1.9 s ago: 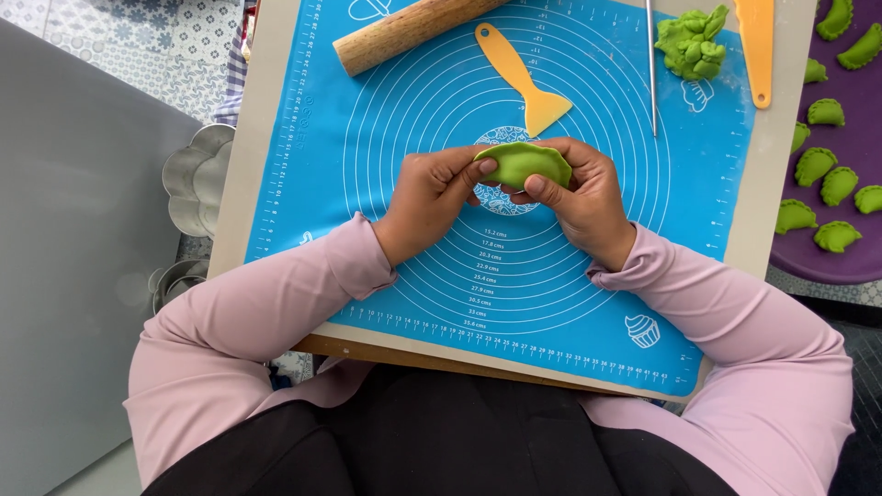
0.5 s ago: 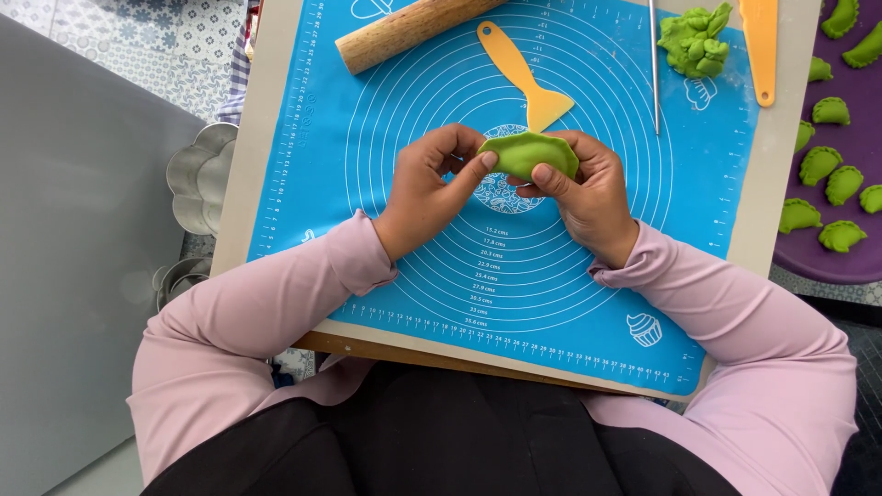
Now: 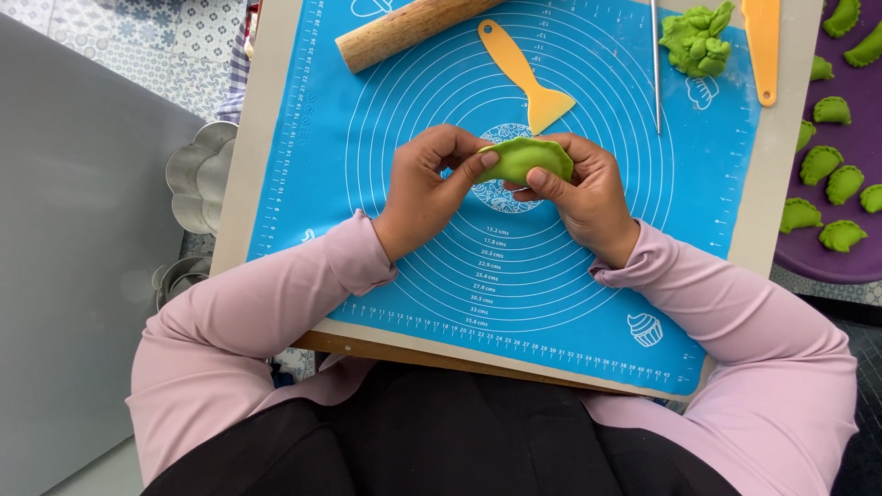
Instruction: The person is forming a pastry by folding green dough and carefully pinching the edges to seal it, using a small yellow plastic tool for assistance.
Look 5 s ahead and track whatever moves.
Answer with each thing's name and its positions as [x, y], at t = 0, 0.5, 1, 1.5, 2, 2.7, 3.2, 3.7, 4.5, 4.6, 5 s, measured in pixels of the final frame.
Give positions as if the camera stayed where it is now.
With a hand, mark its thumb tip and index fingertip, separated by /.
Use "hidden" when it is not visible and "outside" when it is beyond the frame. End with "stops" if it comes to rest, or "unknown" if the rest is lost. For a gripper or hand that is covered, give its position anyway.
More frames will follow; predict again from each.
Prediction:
green folded dough pastry: [526, 160] [508, 162] [497, 165] [493, 166] [489, 163] [492, 166] [495, 169] [499, 177] [505, 186] [505, 187] [512, 201]
left hand: [491, 151]/[491, 150] [518, 180]/[532, 162] [505, 182]/[508, 159] [498, 181]/[501, 168] [497, 175]/[500, 169] [501, 180]/[500, 176] [505, 181]/[503, 177] [514, 197]/[514, 184] [522, 206]/[521, 190] [523, 207]/[522, 191] [523, 227]/[520, 209]
right hand: [529, 168]/[524, 146] [544, 178]/[521, 123] [579, 172]/[518, 109] [525, 183]/[538, 212] [512, 196]/[510, 208] [521, 195]/[529, 202] [531, 183]/[536, 208] [537, 186]/[557, 206] [536, 180]/[552, 206] [537, 179]/[551, 207] [536, 194]/[548, 208]

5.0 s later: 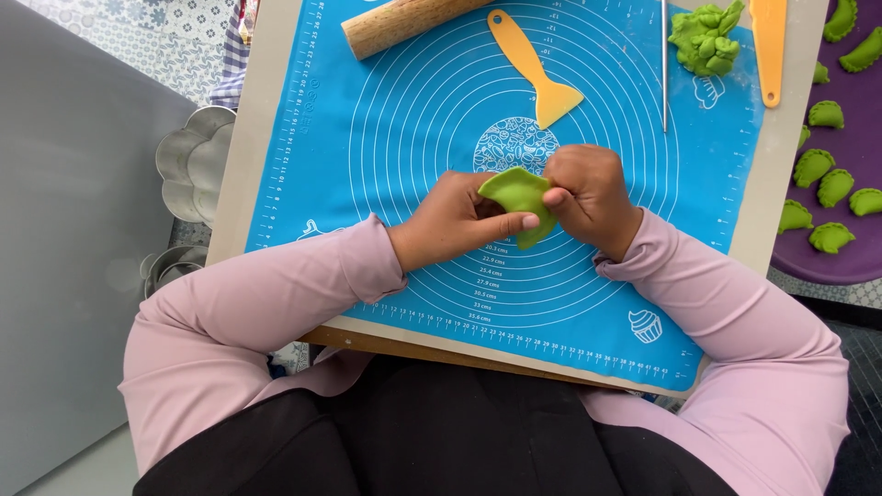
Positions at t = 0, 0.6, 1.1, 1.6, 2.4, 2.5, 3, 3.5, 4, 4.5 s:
green folded dough pastry: [521, 197] [525, 197] [525, 201] [526, 210] [528, 216] [528, 216] [527, 221] [530, 215] [534, 207] [526, 196]
right hand: [547, 191]/[556, 205] [583, 167]/[553, 184] [539, 177]/[558, 206] [541, 182]/[555, 206] [544, 180]/[553, 205] [540, 178]/[552, 202] [536, 188]/[519, 184] [565, 170]/[508, 159] [586, 176]/[522, 120] [552, 182]/[524, 165]

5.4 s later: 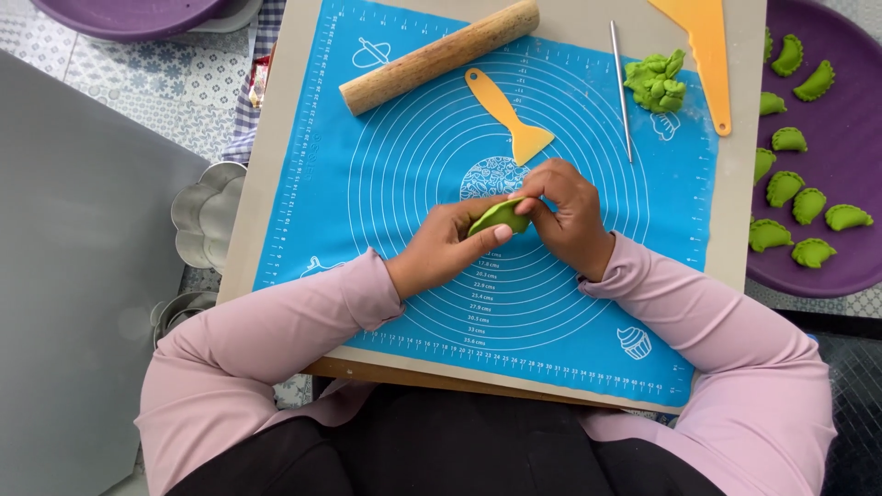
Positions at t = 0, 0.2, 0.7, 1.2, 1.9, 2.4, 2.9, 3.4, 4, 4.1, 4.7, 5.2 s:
green folded dough pastry: [500, 218] [497, 230] [498, 235] [498, 234] [499, 216] [506, 222] [520, 251] [515, 250] [514, 248] [511, 242] [503, 232] [502, 225]
left hand: [512, 229]/[519, 204] [519, 247]/[520, 213] [522, 250]/[523, 215] [522, 252]/[525, 206] [514, 230]/[517, 198] [522, 241]/[522, 216] [523, 269]/[527, 241] [519, 267]/[520, 236] [522, 255]/[527, 230] [518, 244]/[524, 225] [515, 233]/[519, 215] [506, 211]/[514, 205]
right hand: [517, 201]/[514, 198] [502, 223]/[508, 212] [502, 226]/[507, 219] [507, 223]/[511, 215] [518, 198]/[521, 195] [521, 209]/[521, 194] [574, 258]/[582, 221] unknown

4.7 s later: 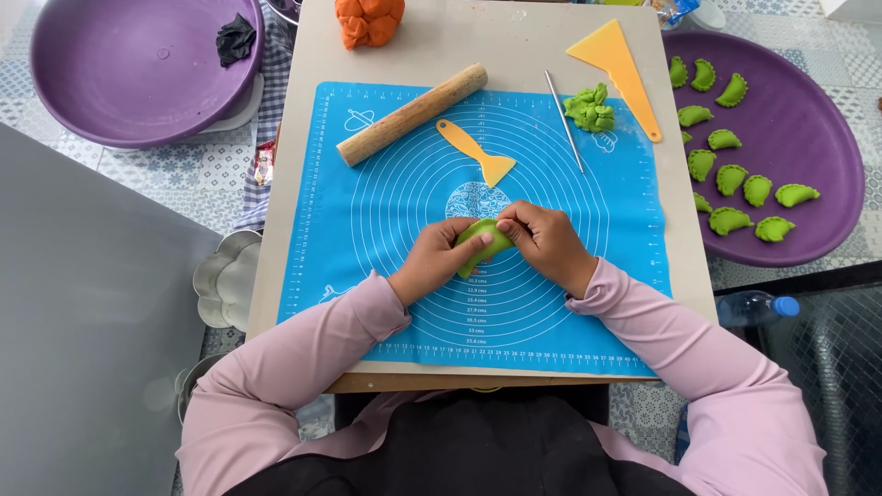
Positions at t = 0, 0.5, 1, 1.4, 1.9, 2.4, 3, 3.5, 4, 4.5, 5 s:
green folded dough pastry: [484, 241] [482, 235] [482, 239] [489, 245] [489, 240] [497, 247] [490, 258] [489, 264] [498, 253] [499, 258] [491, 237]
left hand: [493, 238]/[495, 226] [482, 220]/[489, 216] [489, 230]/[491, 224] [485, 227]/[494, 226] [504, 256]/[493, 211] [502, 268]/[495, 210] [500, 278]/[490, 206] [498, 281]/[492, 209] [499, 260]/[494, 240] [501, 275]/[495, 225] [510, 249]/[500, 229]
right hand: [500, 218]/[498, 226] [505, 224]/[513, 241] [511, 226]/[527, 248] [521, 236]/[498, 223] [505, 226]/[499, 221] [503, 237]/[497, 227] [487, 243]/[493, 244] [492, 250]/[501, 252] [508, 244]/[511, 246] [500, 246]/[505, 248] [503, 216]/[507, 224]

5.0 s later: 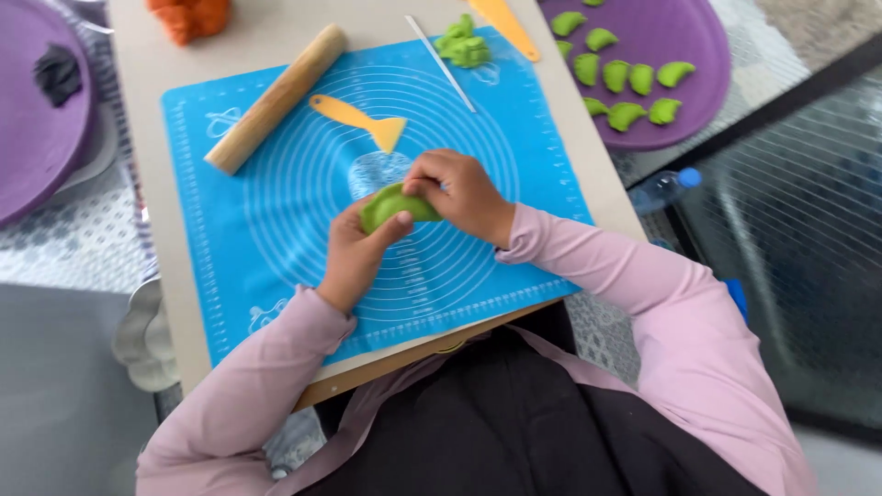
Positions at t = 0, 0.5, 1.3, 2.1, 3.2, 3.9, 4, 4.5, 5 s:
green folded dough pastry: [397, 208] [393, 208] [399, 227] [424, 241] [469, 239] [390, 208] [379, 207] [352, 195] [344, 192]
left hand: [419, 214]/[404, 196] [400, 214]/[387, 187] [423, 239]/[413, 214] [439, 247]/[425, 242] [483, 241]/[474, 242] [376, 207]/[385, 192] [367, 204]/[377, 190] [334, 193]/[347, 173] [358, 200]/[321, 163]
right hand: [400, 183]/[407, 189] [395, 177]/[410, 192] [372, 214]/[385, 209] [388, 233]/[391, 217] [438, 224]/[445, 208] [373, 181]/[376, 193] [365, 178]/[368, 188] [350, 173]/[342, 173] [355, 157]/[340, 168]

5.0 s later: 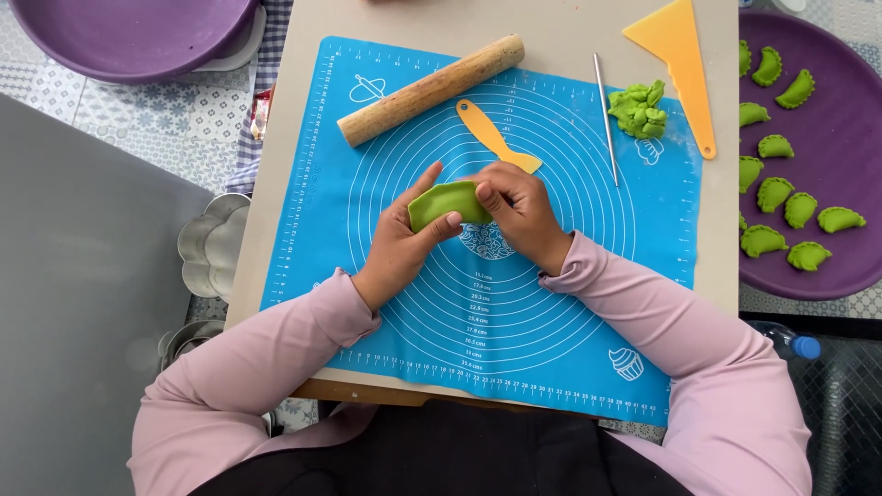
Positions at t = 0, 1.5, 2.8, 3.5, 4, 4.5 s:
green folded dough pastry: [449, 205] [465, 243] [482, 258] stops
left hand: [459, 220]/[439, 164] [486, 258]/[487, 245] [489, 270]/[492, 258] stops
right hand: [480, 181]/[457, 180] [457, 221]/[443, 226] [467, 227]/[442, 197] [456, 231]/[437, 216] [463, 229]/[442, 214] [452, 236]/[449, 245]

